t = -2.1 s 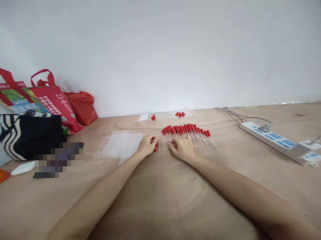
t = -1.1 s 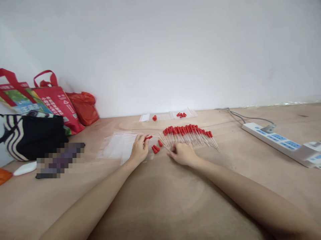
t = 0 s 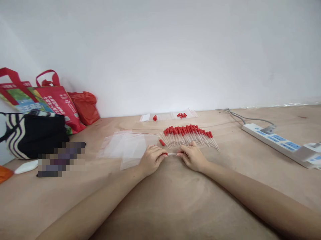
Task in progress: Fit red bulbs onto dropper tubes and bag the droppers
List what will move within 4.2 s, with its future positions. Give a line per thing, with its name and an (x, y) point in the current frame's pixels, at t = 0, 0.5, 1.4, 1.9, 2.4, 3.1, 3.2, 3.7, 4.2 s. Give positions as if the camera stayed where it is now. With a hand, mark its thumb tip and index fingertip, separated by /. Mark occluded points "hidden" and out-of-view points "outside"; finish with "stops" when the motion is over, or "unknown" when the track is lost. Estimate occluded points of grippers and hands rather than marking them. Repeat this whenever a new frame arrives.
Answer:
red rubber bulb: (165, 155) (165, 155) (166, 153) (180, 127) hidden hidden hidden hidden hidden
clear dropper tube: (173, 154) (174, 154) (172, 155) (184, 136) hidden hidden hidden hidden hidden
clear dropper tube: hidden hidden hidden hidden (164, 141) (172, 153) (170, 151) (176, 151) (176, 148)
left hand: (167, 154)/(167, 156) (168, 156)/(168, 158) (167, 154)/(168, 153) (160, 151)/(156, 145) (158, 149)/(156, 143) (162, 148)/(161, 142) (162, 147)/(159, 141) (162, 145)/(162, 143) (163, 148)/(166, 143)
right hand: (178, 154)/(179, 156) (178, 153)/(179, 156) (176, 156)/(176, 159) (184, 133)/(184, 133) (166, 143)/(169, 144) (177, 155)/(181, 157) (176, 155)/(180, 155) (180, 152)/(183, 154) (182, 150)/(182, 151)

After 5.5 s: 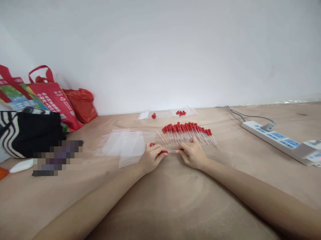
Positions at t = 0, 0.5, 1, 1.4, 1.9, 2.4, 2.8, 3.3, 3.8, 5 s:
red rubber bulb: (164, 152) (165, 154) (166, 148) (186, 124) hidden hidden hidden hidden hidden hidden
clear dropper tube: (174, 151) (172, 153) (176, 149) (190, 133) hidden hidden hidden hidden hidden hidden
red rubber bulb: (155, 145) (155, 145) (155, 145) (155, 145) (155, 145) (156, 143) (157, 143) (162, 146) (164, 152) (164, 159)
clear dropper tube: hidden hidden hidden hidden (161, 137) (162, 138) (175, 142) (175, 147) (174, 152) (173, 157)
left hand: (166, 152)/(167, 155) (167, 154)/(167, 156) (165, 151)/(164, 145) (152, 144)/(151, 141) (157, 148)/(156, 141) (158, 145)/(158, 145) (159, 145)/(162, 142) (164, 149)/(158, 147) (168, 152)/(171, 153) (171, 158)/(170, 160)
right hand: (178, 151)/(179, 153) (174, 152)/(175, 156) (177, 149)/(179, 151) (187, 127)/(189, 128) (164, 137)/(166, 137) (163, 136)/(166, 138) (181, 144)/(182, 145) (179, 151)/(175, 149) (179, 153)/(173, 152) (175, 156)/(171, 158)

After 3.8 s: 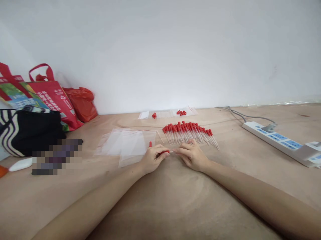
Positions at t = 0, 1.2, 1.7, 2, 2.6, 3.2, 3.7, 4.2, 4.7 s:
red rubber bulb: (165, 152) (165, 158) (166, 154) (173, 141) (183, 124) hidden hidden hidden hidden
clear dropper tube: (175, 152) (173, 157) (173, 153) (184, 137) (186, 133) hidden hidden hidden hidden
red rubber bulb: (150, 144) (150, 144) (150, 144) (150, 144) (150, 144) (150, 144) (162, 147) (167, 150) (167, 156)
clear dropper tube: (160, 137) (160, 137) (160, 137) (160, 137) (160, 137) (167, 141) (173, 145) (175, 151) (174, 155)
left hand: (168, 152)/(171, 153) (171, 158)/(171, 160) (169, 153)/(168, 155) (158, 146)/(154, 139) (150, 146)/(153, 143) (151, 145)/(151, 146) (162, 148)/(165, 146) (167, 151)/(169, 152) (170, 156)/(171, 158)
right hand: (179, 154)/(173, 152) (175, 156)/(171, 158) (173, 154)/(172, 157) (184, 139)/(182, 138) (182, 130)/(183, 130) (161, 132)/(164, 134) (180, 147)/(181, 149) (179, 152)/(181, 154) (178, 155)/(180, 156)

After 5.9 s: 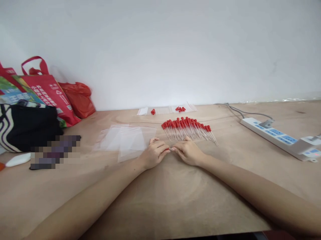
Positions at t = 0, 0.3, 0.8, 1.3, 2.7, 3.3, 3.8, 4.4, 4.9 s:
red rubber bulb: (168, 149) (166, 138) (177, 122) hidden hidden hidden hidden hidden hidden
clear dropper tube: (173, 149) (176, 140) (179, 131) hidden hidden hidden hidden hidden hidden
clear zip bag: hidden (149, 134) (149, 134) (147, 135) (167, 153) (167, 153) (163, 153) (166, 153) (170, 156)
left hand: (169, 151)/(169, 152) (164, 146)/(164, 137) (163, 147)/(162, 141) (154, 140)/(148, 133) (161, 161)/(167, 154) unknown
right hand: (173, 149)/(174, 153) (180, 142)/(179, 143) (178, 126)/(178, 128) (182, 140)/(183, 140) (183, 149)/(180, 148) (181, 153)/(176, 149) (184, 181)/(171, 163) (185, 176)/(170, 157) (189, 176)/(178, 168)

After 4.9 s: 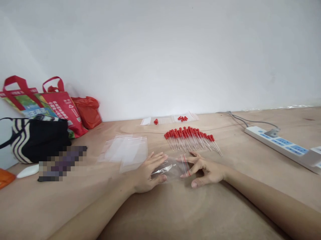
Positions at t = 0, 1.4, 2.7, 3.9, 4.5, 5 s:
dropper with red bulb: hidden (197, 149) (175, 170) stops
dropper with red bulb: hidden hidden hidden (190, 153) (174, 166) (174, 167)
left hand: (166, 178)/(168, 158) (167, 177)/(171, 161) (164, 180)/(169, 164) (164, 179)/(167, 160) (164, 180)/(168, 162) (164, 180)/(166, 168)
right hand: (193, 190)/(182, 180) (200, 140)/(201, 135) (191, 142)/(190, 144) (197, 145)/(198, 147) (184, 161)/(186, 156) (184, 128)/(186, 126)

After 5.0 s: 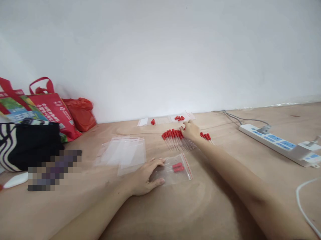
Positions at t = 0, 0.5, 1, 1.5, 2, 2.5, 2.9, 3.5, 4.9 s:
dropper with red bulb: (185, 131) (197, 131) (191, 152) (174, 164) stops
dropper with red bulb: hidden hidden hidden hidden hidden (185, 135) (199, 147) (188, 153) (172, 162)
left hand: (163, 181)/(166, 169) (163, 181)/(165, 164) (163, 181)/(165, 162) (163, 180)/(166, 162) stops
right hand: (182, 128)/(183, 126) (197, 119)/(198, 123) (196, 141)/(198, 146) (181, 161)/(184, 157) (182, 137)/(184, 138) (181, 133)/(183, 138) (196, 145)/(202, 133) (189, 149)/(192, 150) (185, 127)/(186, 127)

